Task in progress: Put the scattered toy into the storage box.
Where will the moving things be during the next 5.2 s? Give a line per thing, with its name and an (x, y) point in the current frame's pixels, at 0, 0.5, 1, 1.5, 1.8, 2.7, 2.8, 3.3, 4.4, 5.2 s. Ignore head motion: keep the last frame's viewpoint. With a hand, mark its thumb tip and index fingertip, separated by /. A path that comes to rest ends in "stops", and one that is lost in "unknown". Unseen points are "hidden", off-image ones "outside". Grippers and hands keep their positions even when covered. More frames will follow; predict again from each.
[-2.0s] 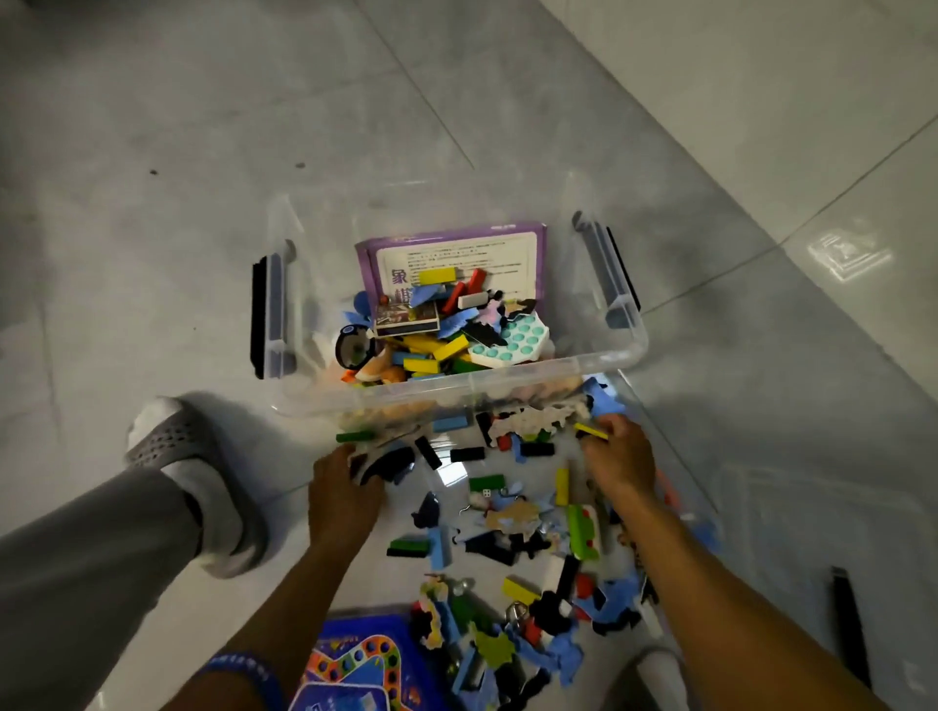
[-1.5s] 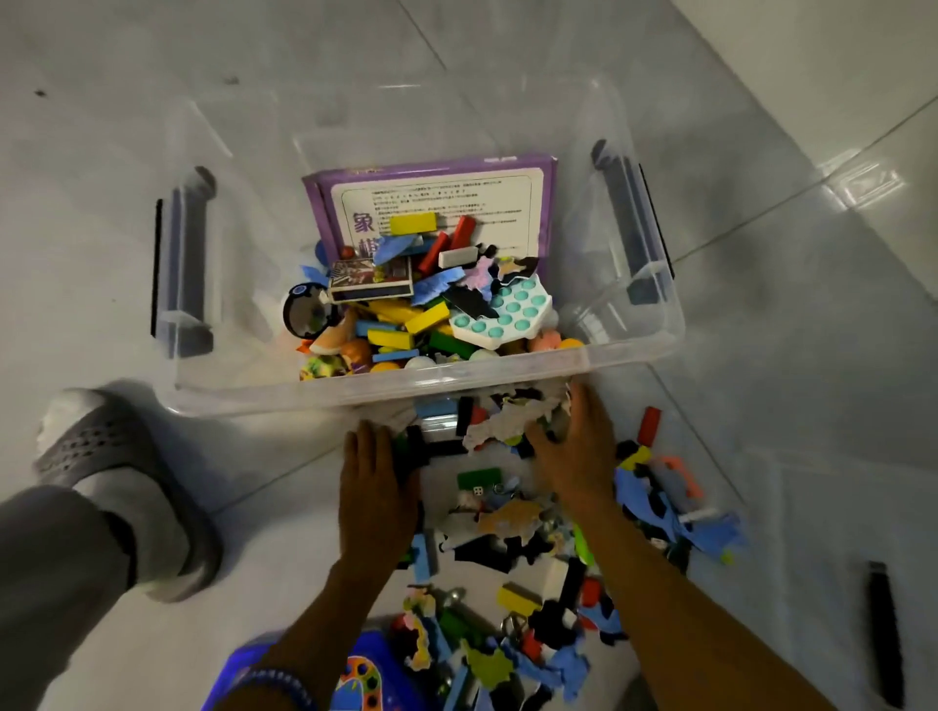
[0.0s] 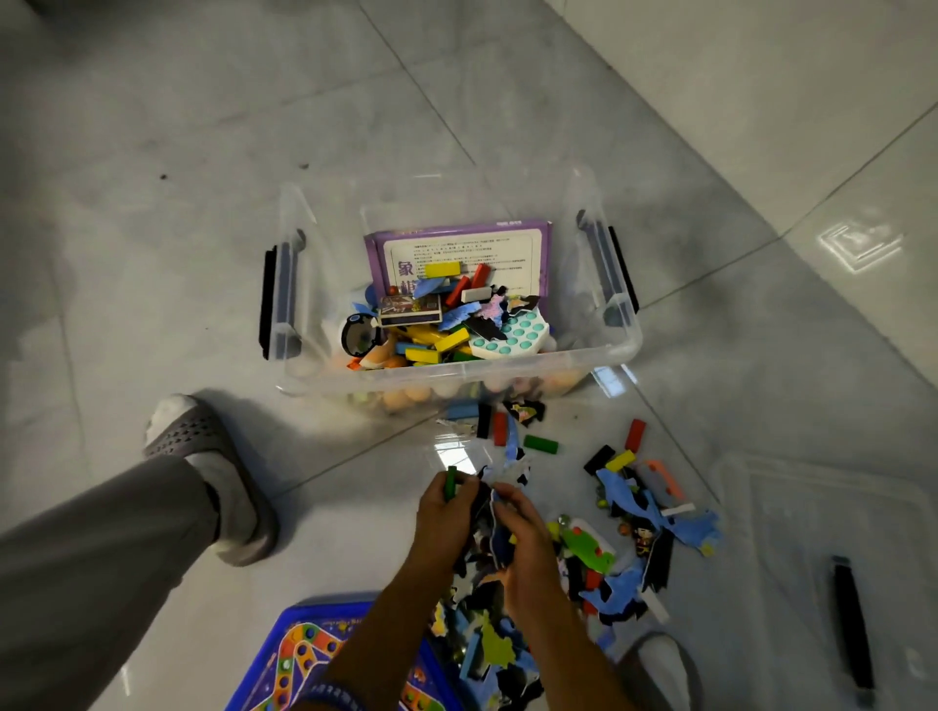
bunch of flat puzzle pieces and blocks: (481, 516) (450, 279) (438, 272) stops
bunch of colored blocks and small pieces: (501, 425) (501, 425) (501, 425) (501, 425) (503, 427) (490, 466) (493, 467) (516, 476) (502, 476) (477, 290)
left hand: (474, 480)/(479, 489) (394, 227)/(411, 240) (435, 426)/(434, 414) (510, 456)/(478, 404) (522, 452)/(489, 399) (502, 471)/(462, 437) (501, 480)/(462, 437) (484, 451)/(468, 437) (414, 501)/(393, 503) (408, 250)/(443, 278)
right hand: (493, 503)/(486, 493) (440, 254)/(426, 240) (633, 427)/(608, 440) (543, 448)/(550, 413) (520, 443)/(521, 398) (507, 471)/(513, 469) (516, 464)/(515, 465) (533, 456)/(521, 461) (494, 473)/(498, 462) (572, 246)/(528, 266)

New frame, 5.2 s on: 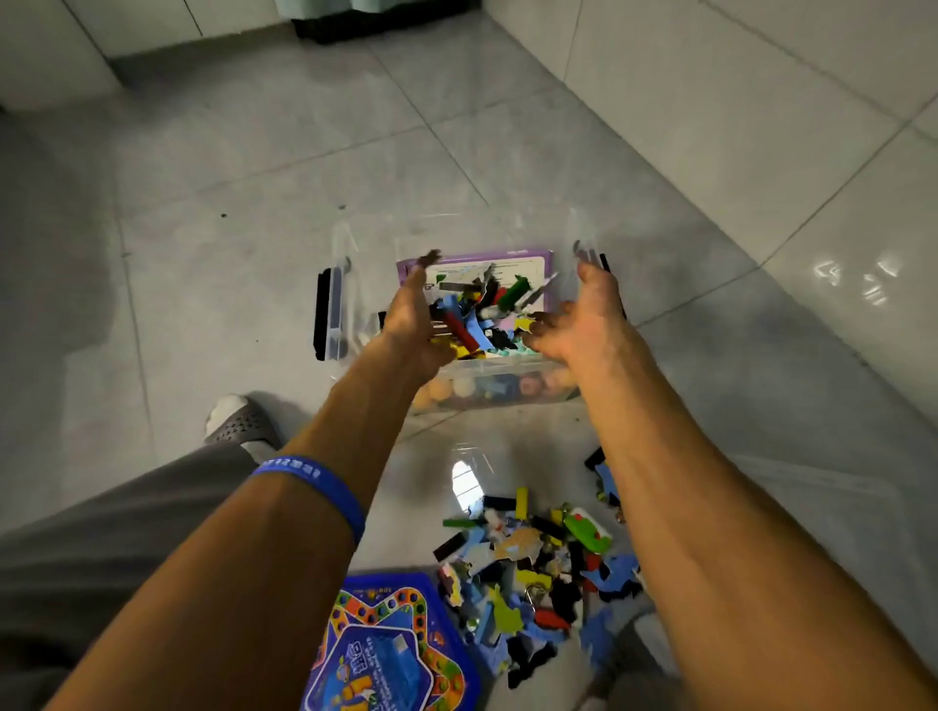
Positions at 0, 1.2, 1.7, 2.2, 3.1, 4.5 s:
bunch of colored blocks and small pieces: (491, 305) (498, 324) stops
handful of glass marbles: hidden hidden (634, 511) (558, 510) (575, 486) hidden
left hand: (442, 267)/(467, 289) (516, 519)/(529, 509) (546, 569)/(564, 540) (558, 497)/(575, 503) (572, 482)/(584, 482) (599, 457)/(604, 473)
right hand: (564, 264)/(531, 279) (562, 507)/(567, 516) (642, 500)/(635, 497) (618, 508)/(636, 503) (651, 488)/(643, 484) (655, 508)/(646, 511)

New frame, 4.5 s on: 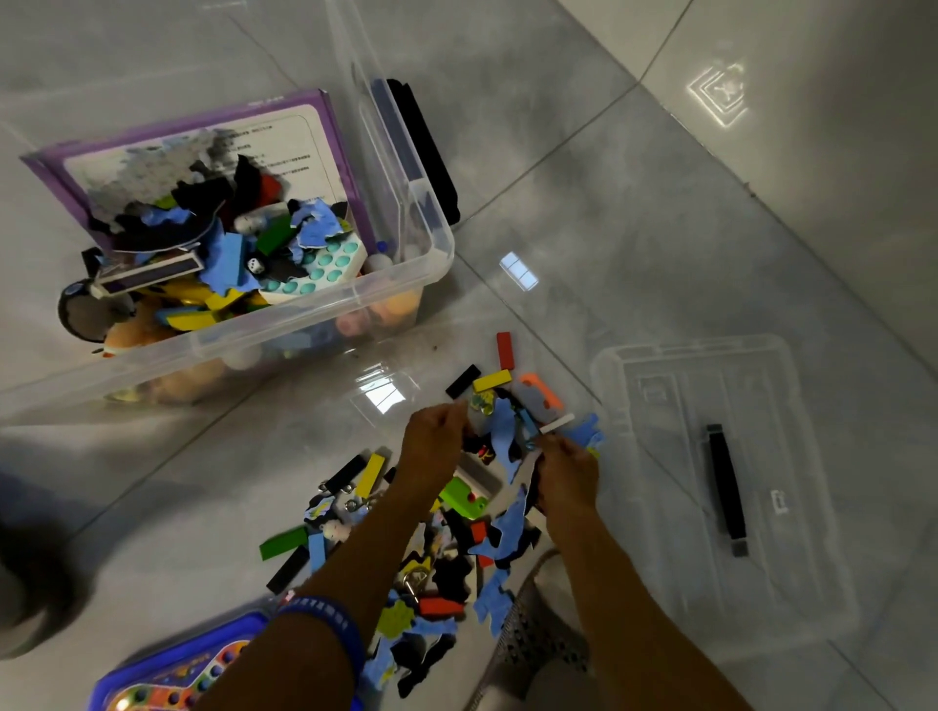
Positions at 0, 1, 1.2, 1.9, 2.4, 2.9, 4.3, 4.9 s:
handful of glass marbles: hidden (408, 512) (407, 570) outside outside outside outside hidden
left hand: (463, 402)/(471, 421) (401, 477)/(415, 492) (348, 549)/(363, 547) outside (149, 666)/(167, 693) (111, 653)/(126, 692) outside unknown
right hand: (542, 440)/(532, 448) (540, 465)/(524, 475) (454, 530)/(446, 552) outside (371, 569)/(360, 580) (303, 597)/(294, 611) outside outside

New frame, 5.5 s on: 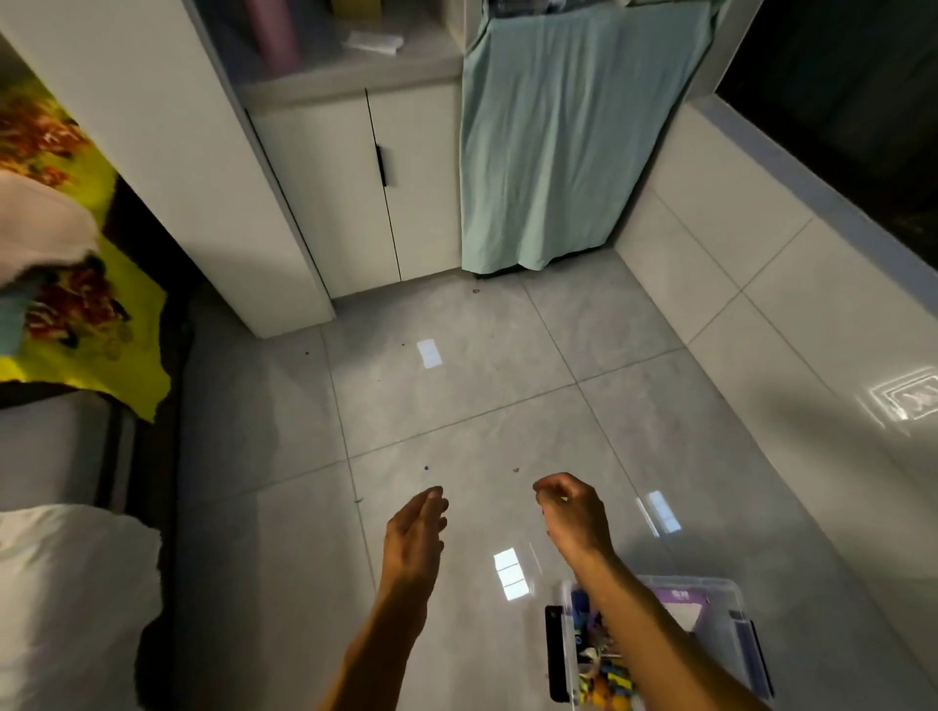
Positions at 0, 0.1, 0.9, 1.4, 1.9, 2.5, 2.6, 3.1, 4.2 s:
small green glass marble: (475, 290) (475, 290) (475, 290) (475, 290) (475, 290) (475, 290) (475, 290) (484, 316) (553, 376)
left hand: (437, 493)/(443, 488) (437, 458)/(443, 456) (491, 282)/(485, 290) (464, 242)/(465, 246) (499, 241)/(494, 235) (512, 290)/(508, 280) (513, 298)/(510, 287) (505, 301)/(506, 298) (600, 301)/(603, 301)
right hand: (540, 487)/(533, 485) (539, 459)/(534, 459) (531, 325)/(527, 322) (502, 278)/(500, 269) (529, 252)/(543, 256) (538, 301)/(553, 302) (533, 310)/(550, 310) (530, 329)/(544, 323) (653, 284)/(683, 320)

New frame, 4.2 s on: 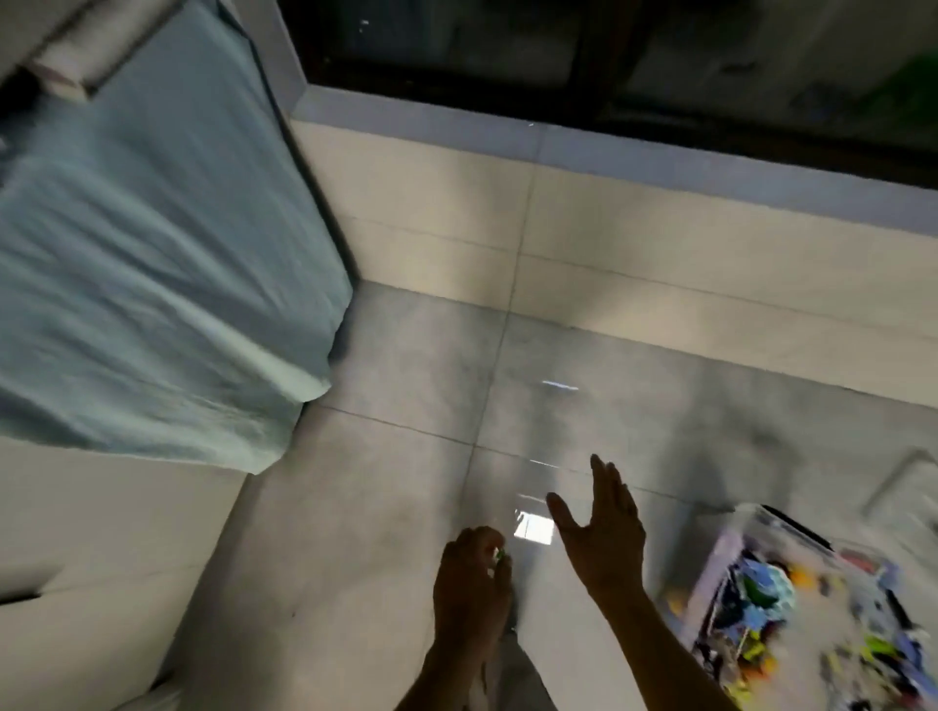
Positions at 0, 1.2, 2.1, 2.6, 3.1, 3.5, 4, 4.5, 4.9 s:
small green glass marble: (495, 556) outside hidden hidden hidden hidden hidden hidden hidden
green and white toy: hidden (867, 640) (867, 640) (867, 640) (867, 640) (867, 640) (867, 640) (846, 640) (861, 628)
handful of small toy pieces: hidden hidden hidden hidden hidden hidden outside (856, 703) (871, 701)
left hand: (507, 545)/(504, 531) outside outside outside outside/(918, 705) outside outside (879, 698)/(841, 677) (868, 695)/(869, 696)
right hand: (550, 492)/(589, 458) outside outside outside (929, 705)/(913, 692) outside outside/(936, 698) (871, 662)/(853, 635) (884, 655)/(874, 635)

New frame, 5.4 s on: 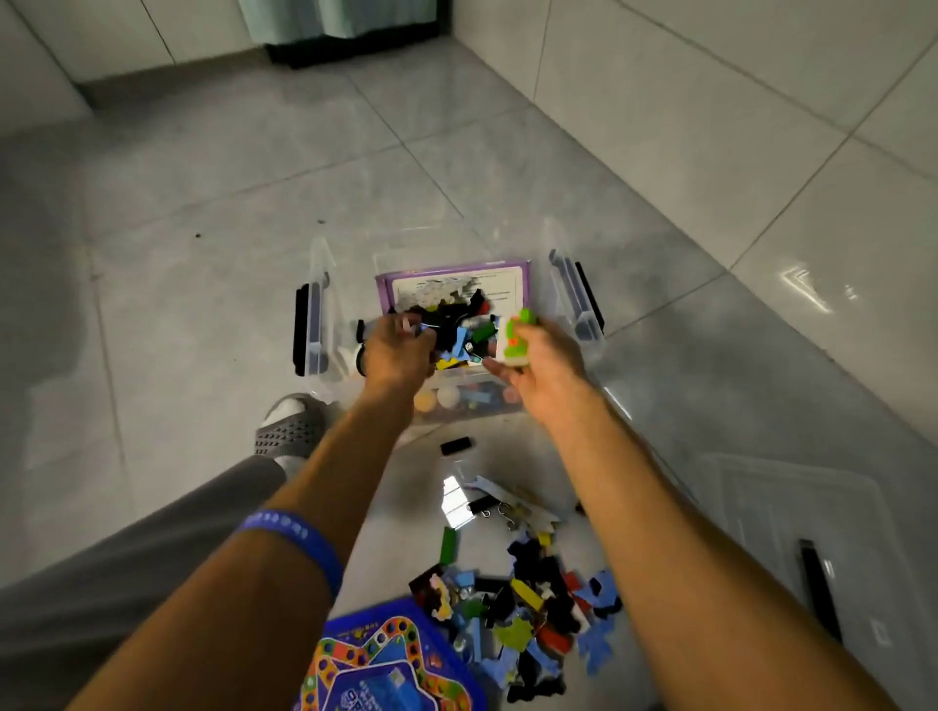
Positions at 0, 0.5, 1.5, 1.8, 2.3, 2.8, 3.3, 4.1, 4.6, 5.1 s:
bunch of flat animal pieces and yellow blocks: (510, 503) (510, 503) (546, 499) (544, 504) (475, 490) (491, 501) (522, 515) (473, 508) (549, 502) (484, 304)
black block: (456, 446) (456, 446) (462, 486) (441, 489) hidden hidden hidden hidden (376, 592) (430, 334)
green block: (448, 545) (448, 545) (448, 545) (448, 545) (448, 545) (441, 533) (423, 518) hidden hidden (415, 324)
left hand: (430, 334)/(422, 320) (445, 481)/(445, 457) (463, 493)/(456, 486) (442, 502)/(449, 482) (378, 507)/(379, 487) (448, 541)/(437, 541) (424, 518)/(438, 519) (449, 535)/(460, 553) (385, 546)/(396, 549) (386, 300)/(424, 309)
right hand: (509, 333)/(505, 326) (570, 484)/(567, 467) (542, 516)/(540, 515) (529, 508)/(526, 502) (477, 502)/(485, 480) (503, 538)/(518, 512) (509, 512)/(505, 521) (441, 510)/(453, 519) (524, 471)/(520, 482) (512, 259)/(483, 287)

